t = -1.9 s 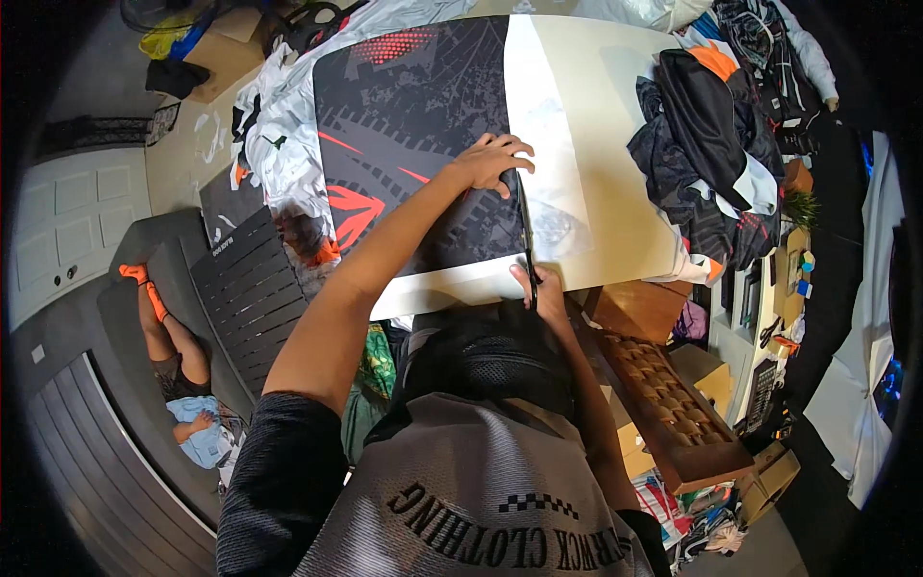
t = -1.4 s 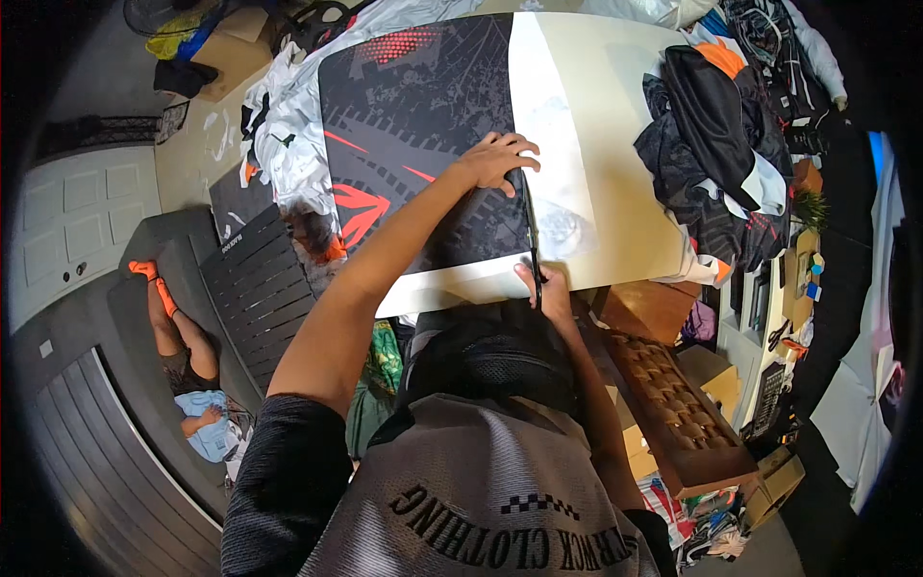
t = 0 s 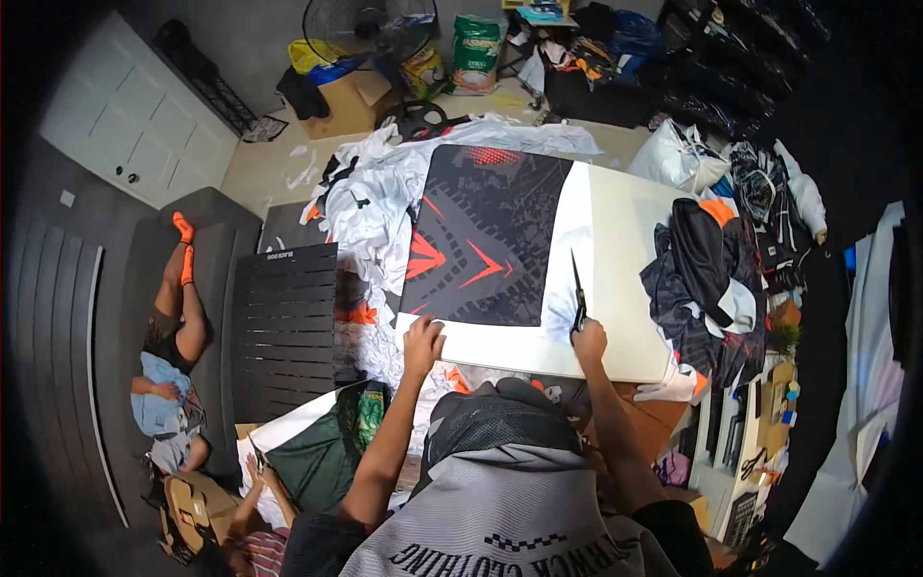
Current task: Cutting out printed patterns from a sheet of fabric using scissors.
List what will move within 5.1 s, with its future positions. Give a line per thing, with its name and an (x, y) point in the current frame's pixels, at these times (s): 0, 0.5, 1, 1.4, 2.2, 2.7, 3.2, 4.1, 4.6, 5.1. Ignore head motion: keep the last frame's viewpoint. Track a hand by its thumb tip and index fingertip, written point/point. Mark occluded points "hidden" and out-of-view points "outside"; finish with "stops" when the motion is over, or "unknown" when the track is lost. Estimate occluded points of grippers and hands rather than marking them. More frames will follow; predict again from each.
large black scissors: (580, 296) (586, 313) (591, 327) (598, 329) (581, 339) (579, 349) stops
black and red printed fabric sheet: (498, 242) (495, 259) (501, 266) (498, 263) (488, 248) stops
left hand: (446, 339)/(444, 325) (453, 364)/(451, 361) (500, 369)/(497, 361) (507, 358)/(505, 336) (517, 346)/(511, 328) (525, 351)/(518, 325) (527, 349)/(520, 321) stops
right hand: (576, 326)/(582, 330) (590, 349)/(596, 348) (589, 357)/(604, 361) (589, 360)/(607, 369) (602, 359)/(612, 364) (618, 353)/(624, 349) (595, 365)/(611, 354) stops

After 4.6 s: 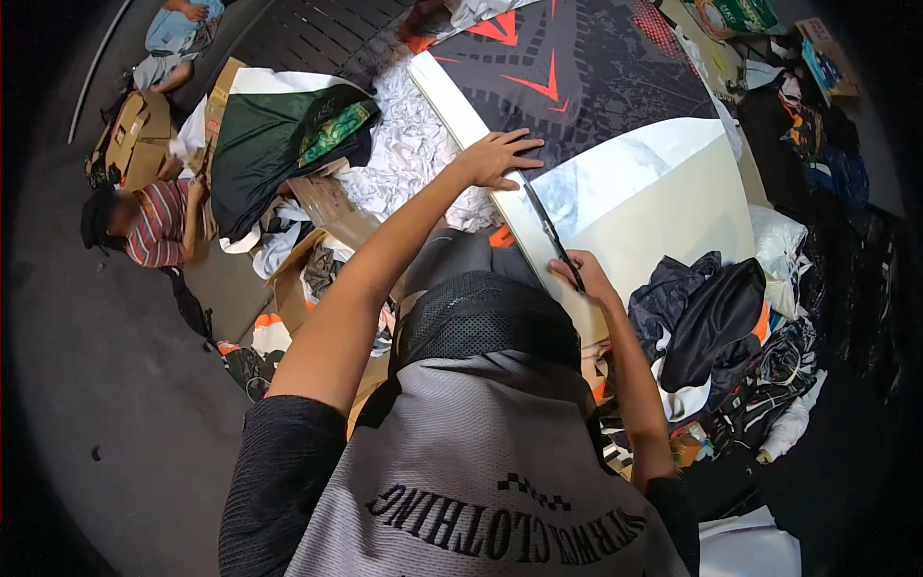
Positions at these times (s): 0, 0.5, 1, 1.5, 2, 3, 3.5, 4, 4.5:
large black scissors: (549, 231) (551, 231) (551, 231) (553, 230) (553, 228) (556, 233) (614, 260) (603, 222) (601, 220)
right hand: (552, 262)/(569, 278) (553, 263)/(571, 278) (550, 264)/(574, 277) (552, 262)/(572, 277) (554, 261)/(576, 276) (556, 267)/(583, 279) (592, 282)/(596, 304) (568, 234)/(580, 257) (561, 232)/(577, 249)

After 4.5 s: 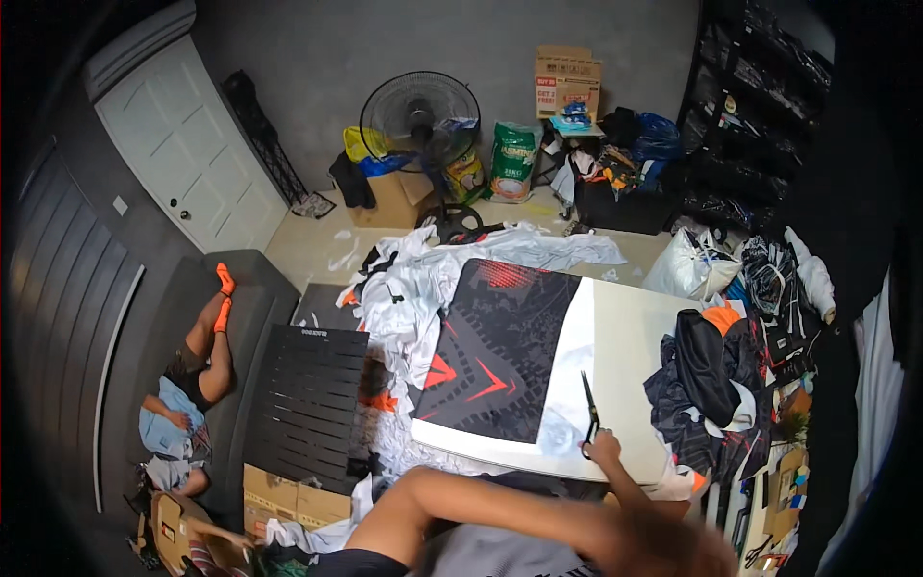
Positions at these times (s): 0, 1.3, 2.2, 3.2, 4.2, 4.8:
large black scissors: (593, 413) (589, 411) (605, 446) (583, 417) stops
black and red printed fabric sheet: (509, 358) (509, 357) (511, 376) stops
left hand: outside (448, 438)/(448, 430) (455, 466)/(456, 463) (480, 514)/(480, 509) (536, 460)/(528, 457) (519, 455)/(518, 455)
right hand: (580, 444)/(598, 440) (583, 444)/(589, 446) (592, 476)/(601, 483) (571, 448)/(589, 447) stops

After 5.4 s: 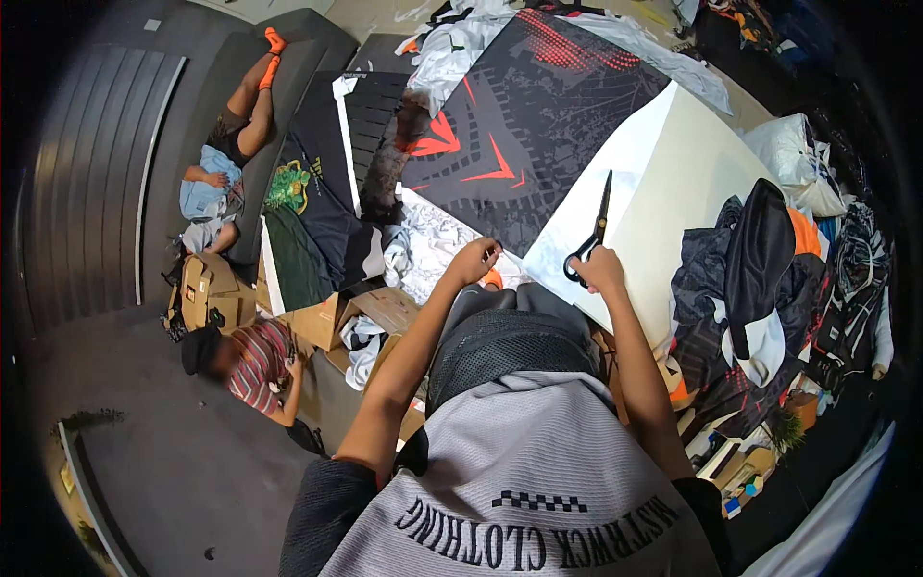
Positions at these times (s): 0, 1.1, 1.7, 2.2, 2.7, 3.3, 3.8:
large black scissors: (598, 229) (611, 229) (629, 239) (650, 250) stops
left hand: (494, 256)/(496, 253) (410, 170)/(403, 156) (423, 179)/(415, 169) (419, 180)/(411, 168) (420, 185)/(412, 187) (416, 198)/(414, 212) (421, 213)/(426, 222)
right hand: (577, 264)/(590, 275) (584, 267)/(599, 272) (596, 262)/(614, 270) (595, 237)/(610, 228) (591, 240)/(595, 236) (592, 259)/(594, 262) (588, 269)/(597, 260)

